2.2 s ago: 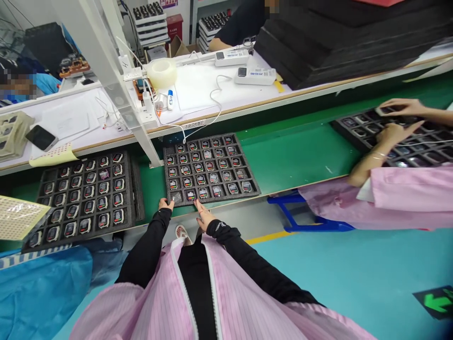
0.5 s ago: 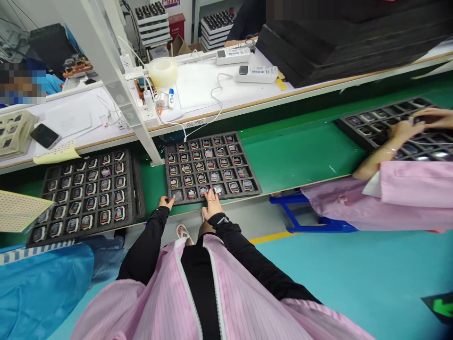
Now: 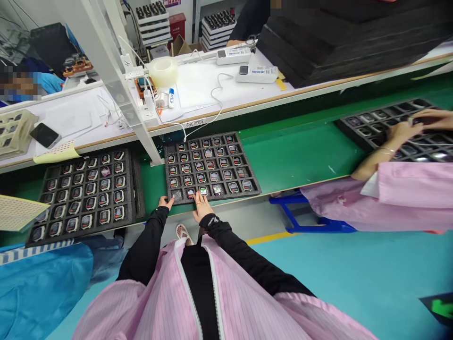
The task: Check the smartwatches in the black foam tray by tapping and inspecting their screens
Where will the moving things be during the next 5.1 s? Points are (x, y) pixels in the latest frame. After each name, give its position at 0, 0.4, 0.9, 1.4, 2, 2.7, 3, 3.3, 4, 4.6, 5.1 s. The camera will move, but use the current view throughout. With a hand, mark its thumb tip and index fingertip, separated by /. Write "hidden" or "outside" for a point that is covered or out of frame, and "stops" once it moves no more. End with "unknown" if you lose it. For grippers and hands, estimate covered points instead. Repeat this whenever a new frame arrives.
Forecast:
right hand: (195, 212)/(195, 193) (216, 211)/(220, 193) (236, 200)/(246, 183) (245, 196)/(256, 184) (245, 197)/(257, 185) (246, 196)/(258, 182) (245, 197)/(256, 182) (243, 199)/(252, 184) (241, 185)/(248, 169) (242, 189)/(249, 173) (245, 189)/(248, 174)

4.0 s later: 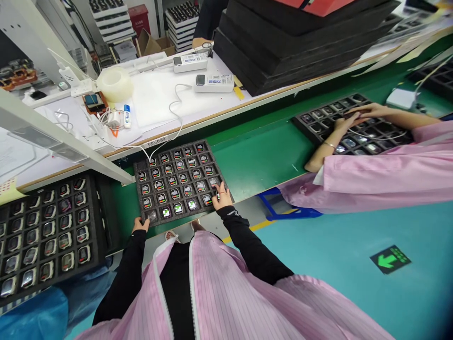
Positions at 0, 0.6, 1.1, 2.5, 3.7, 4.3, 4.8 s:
left hand: (148, 220)/(142, 219) (148, 220)/(142, 220) (150, 222)/(144, 222) (156, 230)/(151, 230) (160, 234)/(157, 218) stops
right hand: (215, 197)/(219, 181) (216, 200)/(221, 184) (219, 200)/(221, 184) (203, 208)/(197, 200) (181, 229)/(175, 218) (181, 227)/(176, 218) (181, 225)/(177, 218)

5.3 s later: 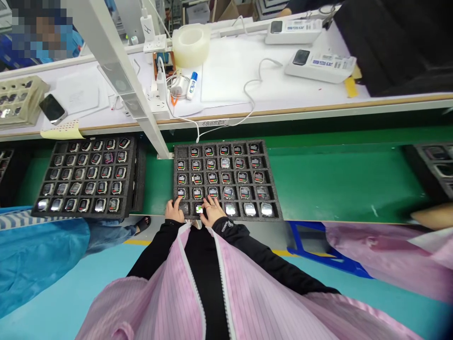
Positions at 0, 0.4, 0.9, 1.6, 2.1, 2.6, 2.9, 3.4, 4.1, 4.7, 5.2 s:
right hand: (201, 215)/(201, 208) (206, 214)/(206, 209) (219, 213)/(218, 208) (226, 209)/(225, 203) (227, 211)/(237, 190) (214, 212)/(217, 190) (203, 211)/(201, 191) (202, 214)/(200, 192) (203, 212)/(201, 193) (202, 212)/(201, 192) (215, 208)/(218, 190)

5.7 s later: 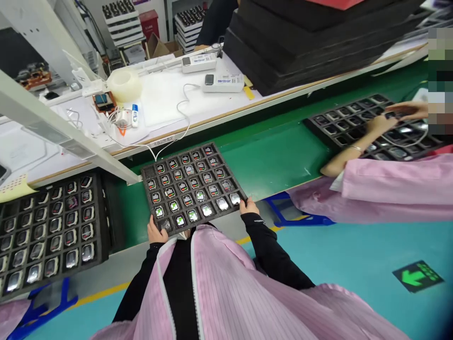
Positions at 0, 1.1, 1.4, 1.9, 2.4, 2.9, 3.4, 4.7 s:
left hand: (161, 231)/(151, 216) (157, 222)/(146, 208) stops
right hand: (241, 202)/(249, 197) (221, 211)/(225, 195) (221, 201)/(227, 186) (219, 194)/(226, 181) (210, 202)/(213, 186) (190, 213)/(188, 195) (202, 215)/(204, 197) (217, 183)/(223, 167)

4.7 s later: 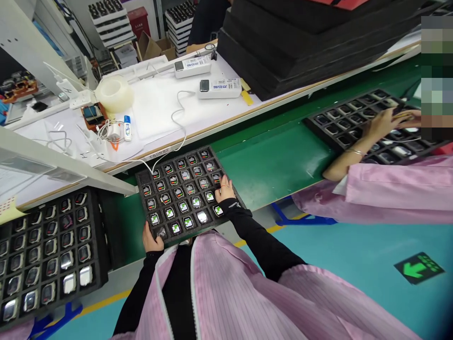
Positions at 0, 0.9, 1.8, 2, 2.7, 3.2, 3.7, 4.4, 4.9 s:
smartwatch: (165, 199) (165, 199) (165, 199) (165, 199) (165, 199) (165, 199) (164, 199) (167, 204) (166, 213)
left hand: (158, 238)/(146, 222) (158, 238)/(146, 223) (161, 221)/(146, 213) (162, 221)/(149, 213) (163, 218)/(153, 211) (162, 214)/(152, 205) (169, 205)/(167, 196) (169, 205)/(168, 200) (163, 215)/(168, 207)
right hand: (217, 192)/(223, 175) (201, 201)/(195, 184) (184, 209)/(181, 195) (180, 211)/(177, 197) (173, 216)/(168, 201) (185, 215)/(176, 199) (188, 212)/(179, 197) (173, 204)/(172, 204) (173, 212)/(171, 207)

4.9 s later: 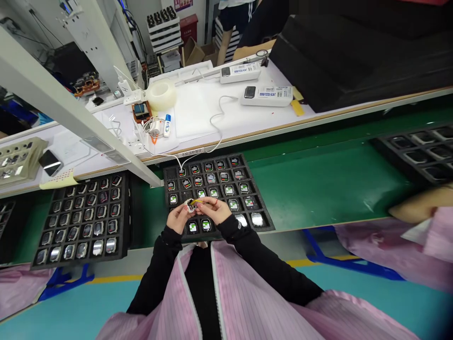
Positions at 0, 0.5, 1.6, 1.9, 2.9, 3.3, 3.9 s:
left hand: (187, 206)/(191, 202) (188, 216)/(193, 204) (189, 222)/(192, 204) (194, 219)/(188, 203) (163, 219)/(160, 213) (168, 216)/(164, 211) (174, 198)/(166, 191)
right hand: (198, 206)/(196, 202) (196, 209)/(195, 204) (192, 209)/(195, 209) (198, 207)/(190, 211) (183, 202)/(186, 192) (188, 200)/(187, 190) (191, 195)/(190, 183)

